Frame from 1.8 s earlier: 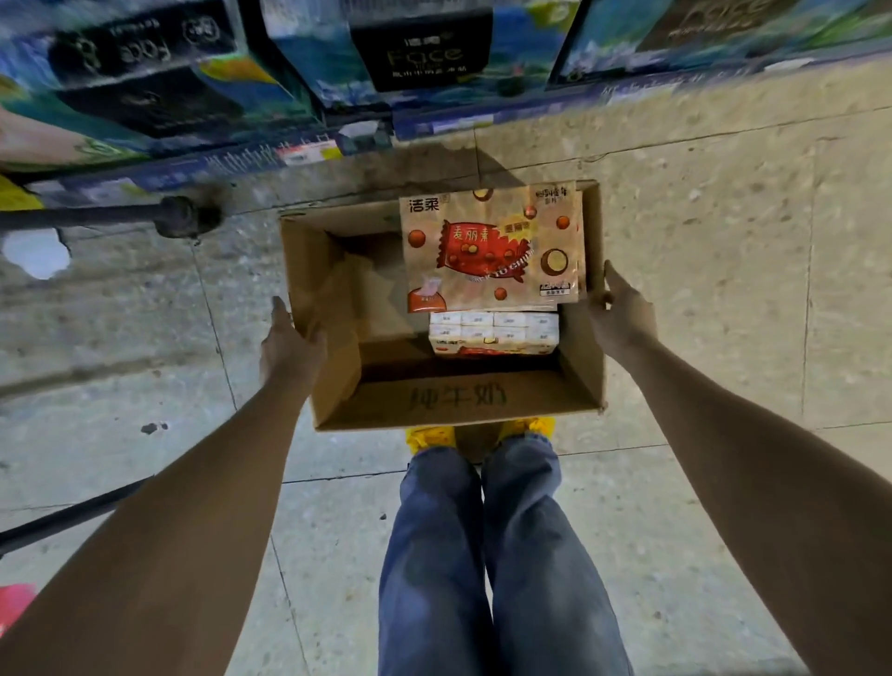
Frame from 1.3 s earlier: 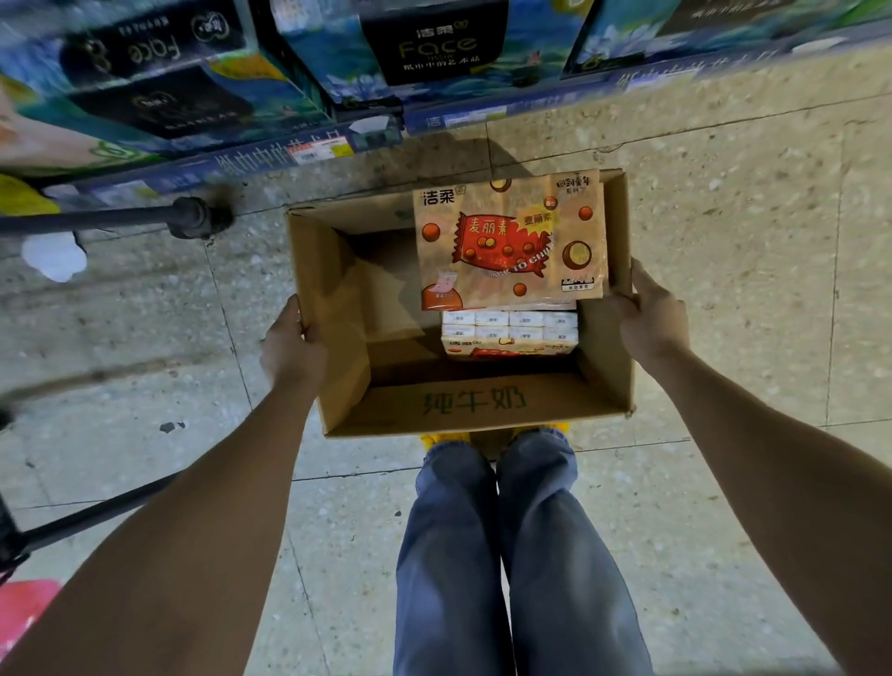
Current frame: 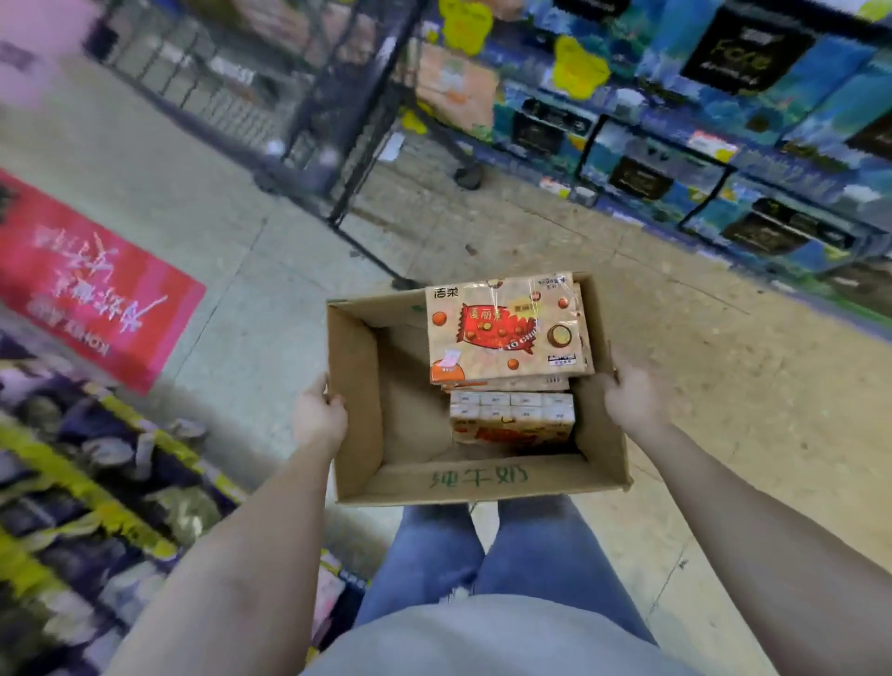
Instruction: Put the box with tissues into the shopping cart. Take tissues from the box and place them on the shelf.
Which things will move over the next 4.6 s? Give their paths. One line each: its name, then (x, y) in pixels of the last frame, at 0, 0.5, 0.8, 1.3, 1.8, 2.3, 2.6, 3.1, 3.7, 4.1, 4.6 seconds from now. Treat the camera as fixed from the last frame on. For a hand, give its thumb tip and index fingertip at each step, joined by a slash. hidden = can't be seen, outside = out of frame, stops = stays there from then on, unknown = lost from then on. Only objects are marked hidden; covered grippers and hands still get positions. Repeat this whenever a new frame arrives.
open cardboard box: (474, 393) (258, 469) (122, 461) outside outside outside outside outside (243, 43) (254, 56) (255, 62)
tan tissue pack with red candy print: (505, 329) (259, 392) (97, 382) outside outside outside outside outside (289, 0) (300, 19) (291, 10)
tan tissue pack with red candy print: hidden hidden (153, 422) outside outside outside outside outside outside (247, 10) (268, 44)
left hand: (335, 401)/(335, 385) (124, 533)/(127, 507) outside outside outside outside outside outside outside outside outside
right hand: (605, 377)/(606, 350) (375, 402)/(365, 374) (243, 374)/(233, 350) outside outside outside outside outside (325, 68)/(340, 62) (330, 83)/(344, 77) (301, 19)/(323, 31)

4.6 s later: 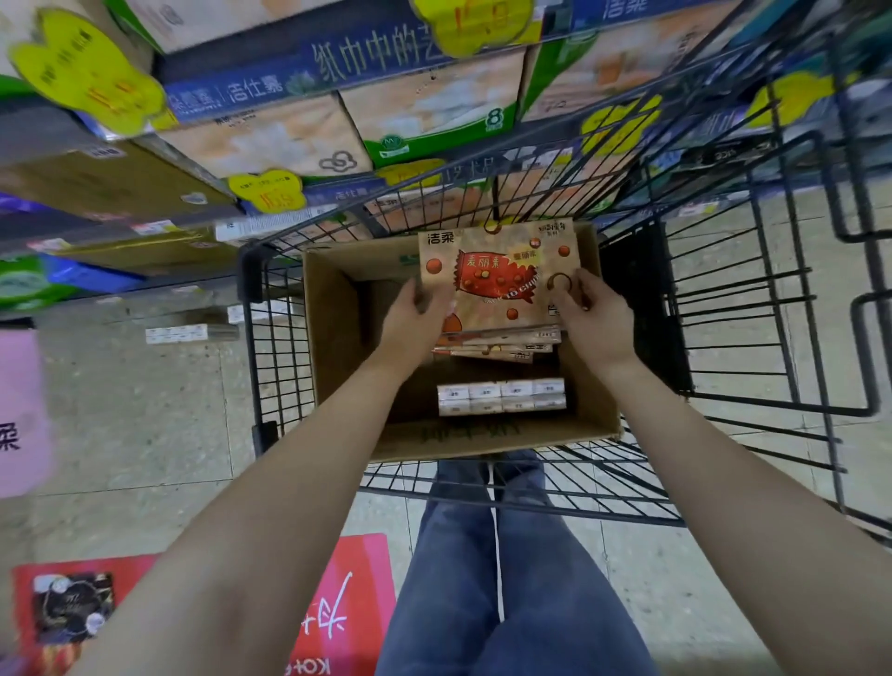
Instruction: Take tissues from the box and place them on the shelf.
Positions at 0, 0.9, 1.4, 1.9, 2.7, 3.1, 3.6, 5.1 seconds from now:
tan tissue pack with red candy print: (499, 276) (428, 290) (387, 292) (357, 300) (294, 334) (160, 339) outside hidden
tan tissue pack with red candy print: (505, 334) (529, 282) (505, 288) (497, 290) (506, 289) (434, 245) (57, 173) hidden
left hand: (451, 283)/(433, 279) (384, 311)/(367, 291) (340, 311)/(330, 289) (311, 325)/(308, 306) (236, 369)/(215, 342) (82, 401)/(66, 362) outside unknown
right hand: (556, 288)/(562, 275) (555, 294)/(569, 272) (550, 305)/(576, 264) (537, 303)/(570, 271) (546, 307)/(555, 281) (494, 274)/(504, 217) (147, 169)/(170, 47) unknown

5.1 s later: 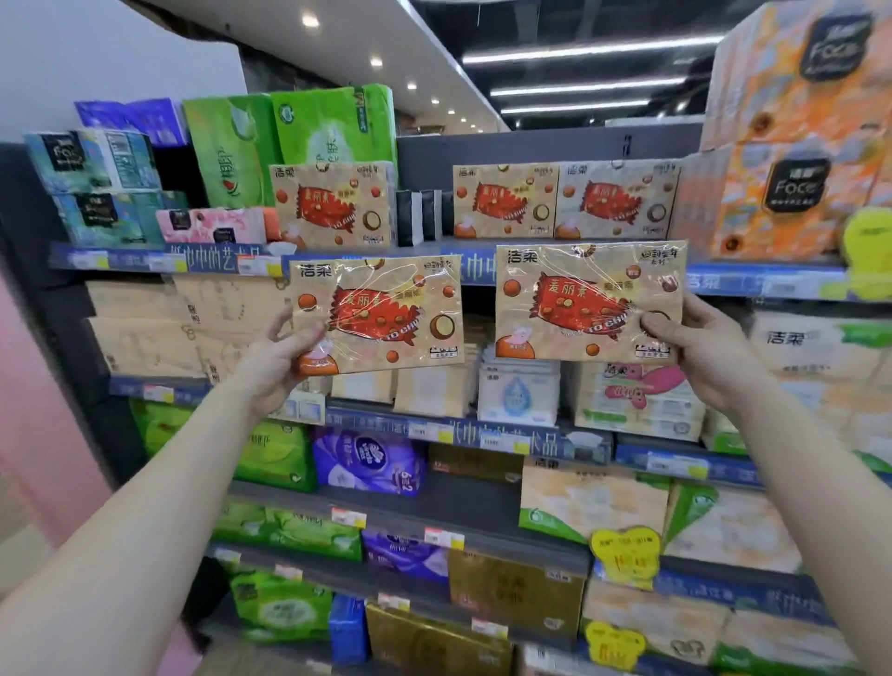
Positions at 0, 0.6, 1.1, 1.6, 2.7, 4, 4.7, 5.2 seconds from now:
tan tissue pack with red candy print: (376, 314) (364, 238) (355, 204) (367, 200) (383, 194) (595, 200) (608, 202) (613, 202)
tan tissue pack with red candy print: (590, 301) (518, 198) (492, 182) (491, 196) (500, 204) (493, 200) stops
left hand: (320, 334)/(305, 310) (311, 247)/(305, 229) (307, 204)/(303, 197) (321, 207)/(307, 191) (337, 197)/(329, 180) (560, 204)/(536, 194) (565, 210)/(550, 193) (565, 207)/(553, 191)
right hand: (643, 322)/(644, 288) (584, 217)/(593, 188) (548, 192)/(555, 168) (534, 211)/(535, 195) (531, 216)/(551, 214) (653, 204)/(655, 184) (659, 215)/(669, 190) (662, 206)/(683, 182)

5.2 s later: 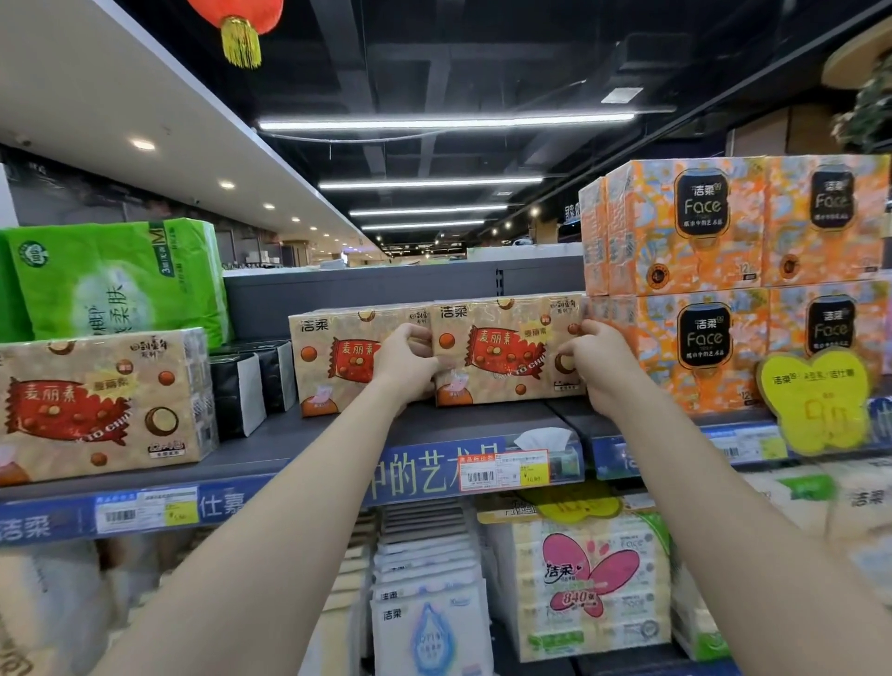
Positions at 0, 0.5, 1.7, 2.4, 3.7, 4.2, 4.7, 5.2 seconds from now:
left hand: (454, 360)/(435, 339) (456, 359)/(435, 335) (383, 339)/(381, 292) (374, 344)/(378, 303) (462, 368)/(432, 334) (479, 356)/(461, 319) (545, 445)/(514, 389) outside
right hand: (566, 354)/(577, 323) (543, 356)/(566, 318) (511, 380)/(527, 314) (509, 377)/(526, 310) (532, 380)/(554, 322) (532, 362)/(543, 316) (595, 463)/(586, 399) outside

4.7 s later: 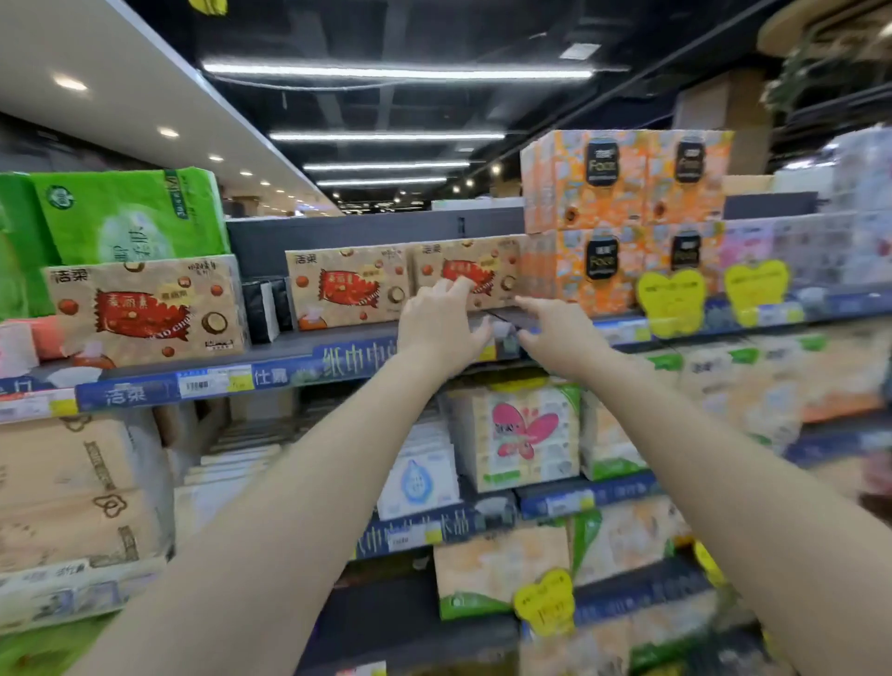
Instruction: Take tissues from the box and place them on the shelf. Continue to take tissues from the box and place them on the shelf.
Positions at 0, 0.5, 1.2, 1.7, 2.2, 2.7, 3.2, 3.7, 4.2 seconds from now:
left hand: (489, 316)/(471, 287) (713, 635)/(676, 570) outside outside outside outside outside outside outside
right hand: (519, 329)/(516, 294) (779, 661)/(753, 594) outside outside outside outside outside outside outside

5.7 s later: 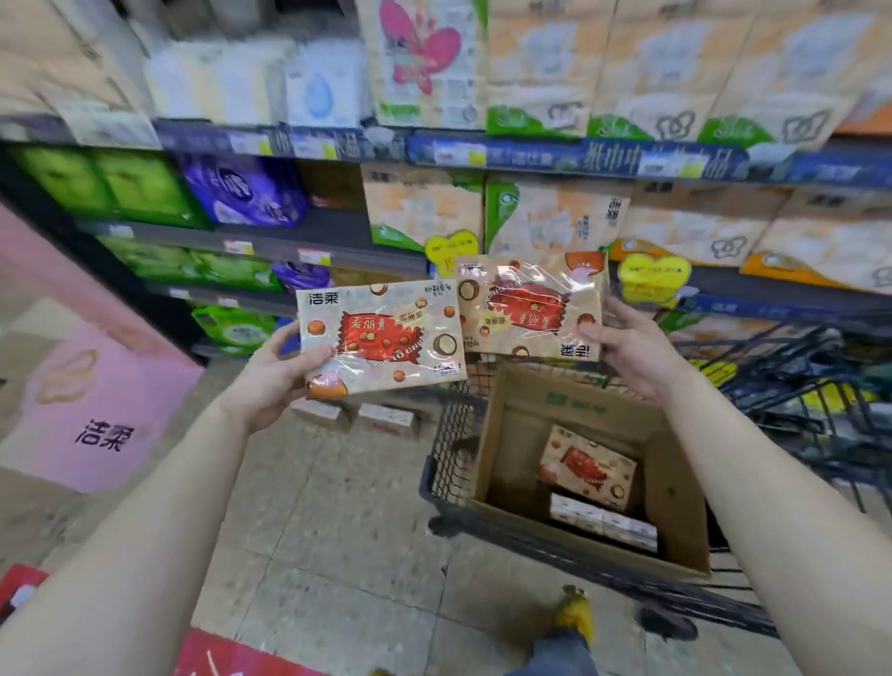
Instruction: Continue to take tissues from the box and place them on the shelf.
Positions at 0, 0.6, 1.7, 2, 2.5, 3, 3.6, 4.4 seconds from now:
cream tissue pack with red candy print: (381, 336) (108, 154) outside outside outside outside outside outside
tan tissue pack with red candy print: (531, 305) (182, 109) outside outside outside outside stops
left hand: (331, 357)/(320, 331) outside/(22, 144) outside outside outside outside outside outside
right hand: (573, 328)/(583, 297) (390, 168)/(398, 121) outside outside outside outside outside outside

